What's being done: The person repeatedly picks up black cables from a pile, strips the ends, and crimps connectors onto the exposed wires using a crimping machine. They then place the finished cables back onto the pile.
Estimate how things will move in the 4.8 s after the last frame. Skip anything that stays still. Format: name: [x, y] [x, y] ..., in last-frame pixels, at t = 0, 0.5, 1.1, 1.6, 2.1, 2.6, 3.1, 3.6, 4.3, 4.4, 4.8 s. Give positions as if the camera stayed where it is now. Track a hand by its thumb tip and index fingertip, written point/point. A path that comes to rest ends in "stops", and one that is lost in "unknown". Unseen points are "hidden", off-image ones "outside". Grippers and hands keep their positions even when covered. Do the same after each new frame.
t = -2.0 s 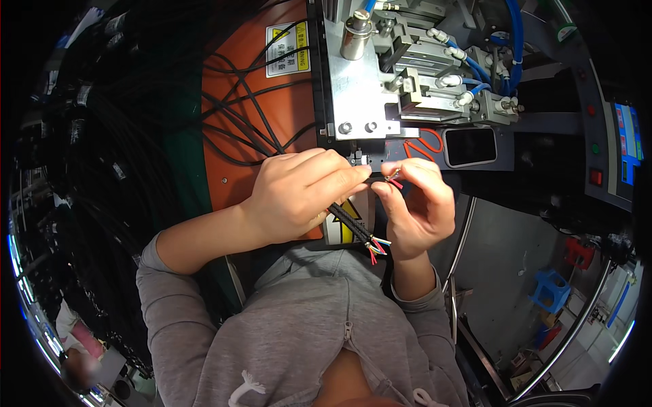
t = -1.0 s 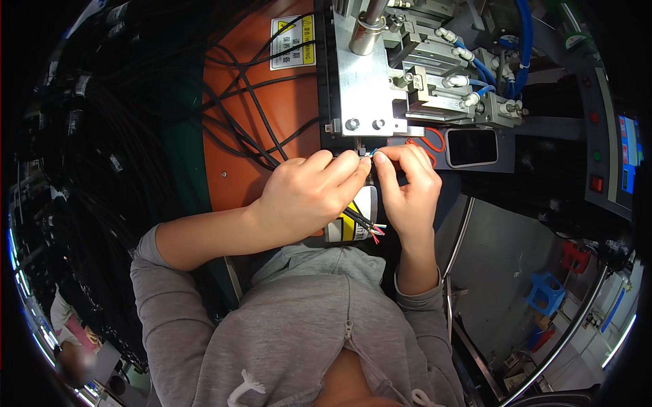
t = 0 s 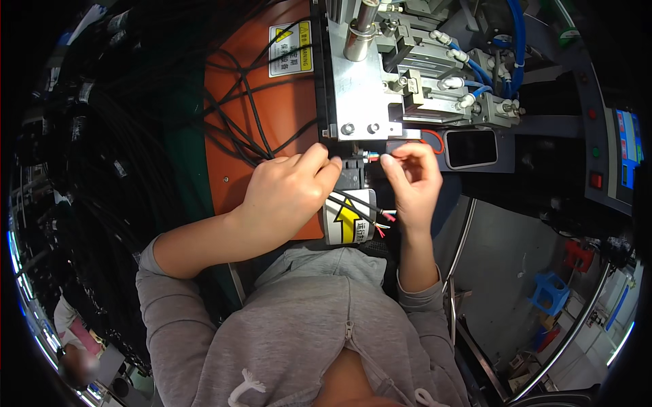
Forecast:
black cable with stripped end: [348, 156] [299, 134] [299, 134] [299, 134] [299, 134] [299, 134] hidden hidden hidden hidden hidden
black cable with stripped end: [362, 202] [375, 189] [367, 183] [365, 179] [365, 168] [358, 161] [337, 150] [281, 144] stops
black cable with stripped end: [354, 213] [354, 232] [352, 224] [362, 214] [361, 216] [364, 210] [356, 204] [344, 168] [364, 180] [365, 178] [341, 174]
left hand: [324, 178]/[329, 165] [353, 199]/[356, 155] [355, 188]/[350, 182] [347, 182]/[354, 178] [347, 186]/[369, 171] [347, 177]/[365, 161] [327, 174]/[331, 160] [367, 295]/[376, 245] [355, 189]/[346, 183] [353, 190]/[347, 183] [298, 146]/[304, 132]
right hand: [383, 157]/[395, 155] [383, 204]/[401, 194] [366, 181]/[379, 177] [375, 182]/[383, 183] [382, 168]/[387, 166] [376, 159]/[379, 161] [382, 156]/[389, 156] [389, 203]/[404, 193] [373, 173]/[386, 170] [372, 176]/[385, 170] [387, 177]/[399, 177]

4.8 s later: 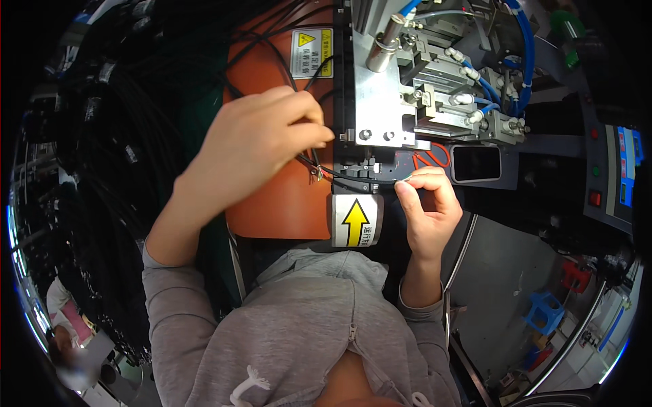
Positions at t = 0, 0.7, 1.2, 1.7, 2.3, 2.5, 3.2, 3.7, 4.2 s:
black cable with stripped end: [351, 178] [369, 195] [372, 186] [373, 184] [373, 176] [370, 166] [367, 158] [312, 140] [312, 140]
black cable with stripped end: hidden [359, 210] [362, 219] [361, 217] [366, 227] [366, 224] [367, 209] [384, 195] [377, 184]
black cable with metal connector: [314, 156] [196, 229] [222, 170] [230, 171] [233, 178] [235, 180] [238, 177] [242, 167] [246, 165]
left hand: [312, 148]/[319, 135] [362, 199]/[374, 170] [361, 198]/[353, 187] [367, 198]/[357, 187] [355, 188]/[376, 175] [354, 182]/[373, 169] [350, 179]/[366, 165] [358, 193]/[374, 174] [363, 195]/[365, 181]
right hand: [394, 184]/[406, 184] [383, 194]/[392, 191] [375, 190]/[387, 187] [380, 188]/[391, 187] [391, 178]/[394, 173] [387, 170]/[389, 169] [381, 158]/[386, 162] [373, 204]/[385, 192] [374, 185]/[390, 176]

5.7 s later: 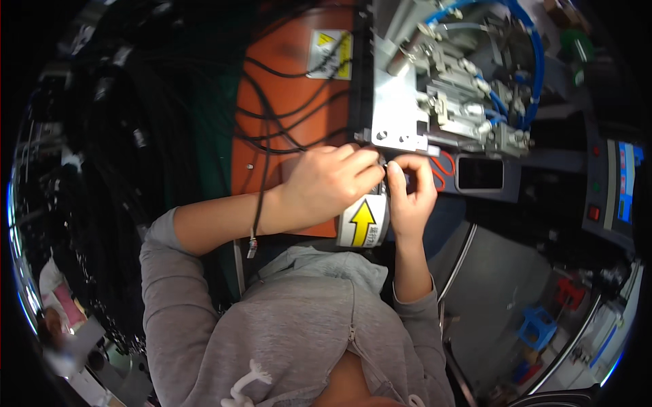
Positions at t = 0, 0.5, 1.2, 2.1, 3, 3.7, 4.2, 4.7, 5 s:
black cable with metal connector: [267, 158] [303, 125] hidden hidden hidden hidden hidden hidden hidden
bunch of black cables with colored wire ends: hidden [196, 143] [196, 143] [226, 122] [227, 131] [230, 124] [236, 108] [254, 105] [271, 132]
bunch of black cables with colored wire ends: hidden [184, 155] [184, 155] [215, 136] [203, 153] [202, 166] [118, 171] [81, 181] [176, 143]
left hand: [366, 183]/[379, 170] [338, 186]/[343, 179] [241, 160]/[249, 137] [203, 64]/[207, 66] [189, 85]/[190, 90] [197, 128]/[206, 141] [98, 110]/[110, 109] [57, 144]/[88, 128] [244, 172]/[235, 116]
right hand: [392, 164]/[396, 167] [364, 171]/[347, 156] unknown

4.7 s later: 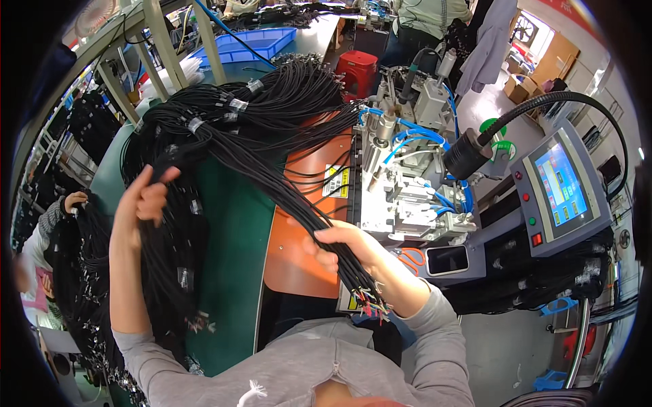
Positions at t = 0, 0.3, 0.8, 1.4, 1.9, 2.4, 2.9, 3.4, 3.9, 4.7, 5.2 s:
bunch of black cables with colored wire ends: [295, 203] [298, 224] [289, 217] [283, 218] [291, 228] [279, 219] [285, 223] stops
bunch of black cables with colored wire ends: [153, 209] [230, 219] stops
left hand: [147, 169]/[174, 177] [276, 249]/[278, 211] [355, 268]/[364, 260] [358, 269]/[365, 258] [354, 271]/[364, 257] [355, 264]/[364, 253] [355, 267]/[368, 255] [355, 276]/[366, 260] [351, 278]/[366, 259] stops
right hand: [320, 232]/[295, 221] [345, 264]/[327, 265] [380, 281]/[380, 262] [390, 277]/[393, 272] [376, 267]/[384, 260] [380, 264]/[386, 259] [377, 270]/[381, 260] [371, 269]/[377, 261] stops

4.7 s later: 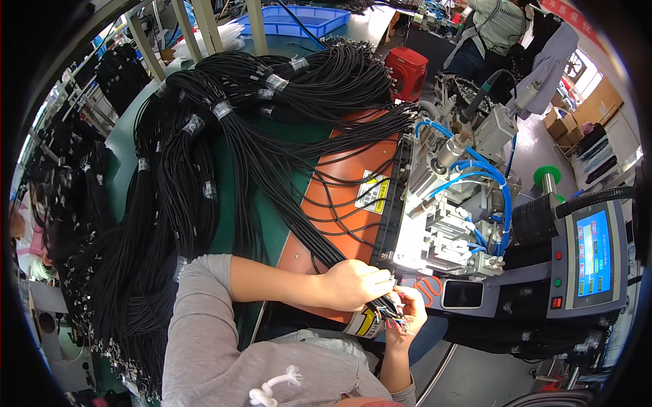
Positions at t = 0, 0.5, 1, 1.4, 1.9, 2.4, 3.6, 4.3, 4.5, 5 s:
bunch of black cables with colored wire ends: [304, 229] [303, 228] [302, 229] [302, 227] [303, 228] [307, 228] [314, 245] [312, 241] stops
black cable with stripped end: [393, 292] [393, 291] [393, 292] [393, 291] [394, 291] hidden [395, 286] [392, 281] [394, 278] [388, 271]
left hand: [365, 298]/[388, 287] [365, 298]/[388, 287] [369, 297]/[385, 288] [369, 297]/[385, 288] [371, 298]/[386, 288] [373, 299]/[385, 287] [374, 300]/[384, 292] [373, 290]/[383, 284] stops
right hand: [391, 296]/[397, 290] [388, 297]/[397, 289] [390, 296]/[396, 289] [389, 295]/[396, 289] [390, 296]/[397, 289] [395, 291]/[407, 285] [401, 290]/[405, 289] [394, 286]/[393, 290] [397, 284]/[397, 288] [397, 281]/[399, 281]

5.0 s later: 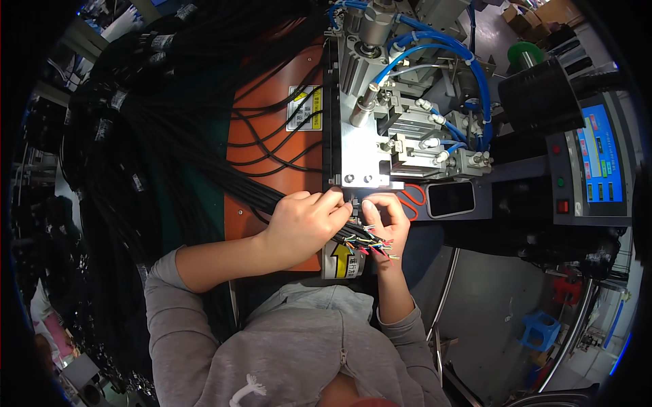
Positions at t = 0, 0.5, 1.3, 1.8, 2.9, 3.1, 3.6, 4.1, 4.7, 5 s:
black cable with stripped end: [348, 198] [316, 187] hidden hidden [313, 185] [313, 185] [313, 185] [313, 185] hidden hidden
black cable with stripped end: hidden hidden [368, 219] [358, 216] [358, 223] [360, 217] [359, 209] [353, 208] [356, 200] [348, 205]
left hand: [337, 218]/[345, 209] [323, 220]/[333, 201] [341, 251]/[360, 208] [342, 233]/[350, 209] [341, 226]/[344, 223] [341, 234]/[357, 218] [341, 230]/[352, 215] [339, 225]/[353, 210] [341, 219]/[350, 208] [332, 223]/[331, 214]
right hand: [367, 204]/[369, 203] [366, 209]/[370, 205] [371, 224]/[378, 216] [355, 228]/[388, 208] [362, 230]/[367, 227] [369, 222]/[373, 220] [367, 213]/[371, 216] [363, 209]/[368, 213] [366, 202]/[369, 208] [371, 204]/[371, 209]

